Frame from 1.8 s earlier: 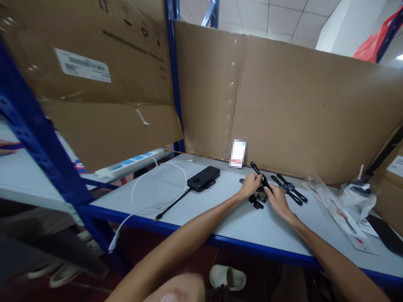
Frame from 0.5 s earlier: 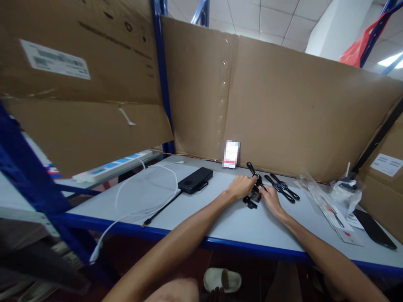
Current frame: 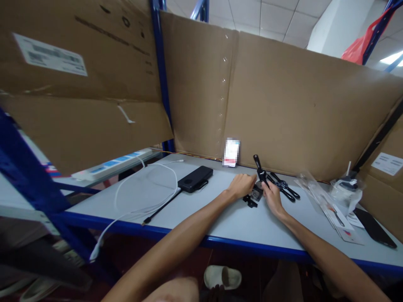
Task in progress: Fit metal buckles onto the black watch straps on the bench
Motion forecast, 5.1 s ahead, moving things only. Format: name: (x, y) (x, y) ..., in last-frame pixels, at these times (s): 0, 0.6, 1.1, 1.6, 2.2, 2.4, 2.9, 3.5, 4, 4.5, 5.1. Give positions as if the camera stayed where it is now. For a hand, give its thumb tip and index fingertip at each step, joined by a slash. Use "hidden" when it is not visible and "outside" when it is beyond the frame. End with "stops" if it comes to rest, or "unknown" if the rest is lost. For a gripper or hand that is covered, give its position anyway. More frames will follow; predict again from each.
left hand: (255, 180)/(254, 182) (249, 160)/(259, 171) (259, 172)/(260, 185) (261, 175)/(261, 181) (257, 174)/(258, 177) (257, 173)/(256, 176) (258, 176)/(255, 175) (257, 172)/(256, 177) (260, 179)/(258, 181) (259, 178)/(257, 178) (258, 177)/(256, 177)

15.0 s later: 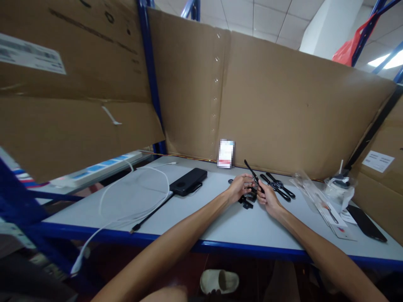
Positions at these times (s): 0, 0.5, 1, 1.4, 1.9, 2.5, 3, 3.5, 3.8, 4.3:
left hand: (254, 182)/(252, 177) (254, 183)/(254, 180) (255, 178)/(254, 181) (254, 177)/(254, 185) (253, 176)/(254, 183) (256, 175)/(254, 183) (256, 180)/(253, 183) (252, 179)/(254, 181) (255, 182)/(255, 183) (252, 181)/(252, 180)

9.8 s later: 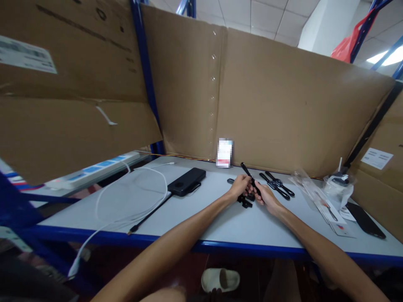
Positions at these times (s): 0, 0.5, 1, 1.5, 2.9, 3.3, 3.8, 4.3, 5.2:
black watch strap: (252, 180) (252, 180) (252, 179) (253, 179) (252, 179) (252, 181) (264, 169) (269, 180) (269, 183)
left hand: (254, 177)/(252, 183) (253, 177)/(251, 183) (252, 176)/(251, 183) (252, 176)/(252, 181) (252, 177)/(252, 184) (249, 182)/(249, 184) (247, 181)/(249, 178) (254, 196)/(260, 188) (237, 176)/(240, 179)
right hand: (253, 179)/(254, 191) (253, 180)/(255, 192) (253, 179)/(254, 192) (253, 178)/(254, 191) (254, 179)/(254, 191) (255, 179)/(255, 191) (265, 171)/(267, 183) (271, 182)/(276, 187) (255, 195)/(257, 194)

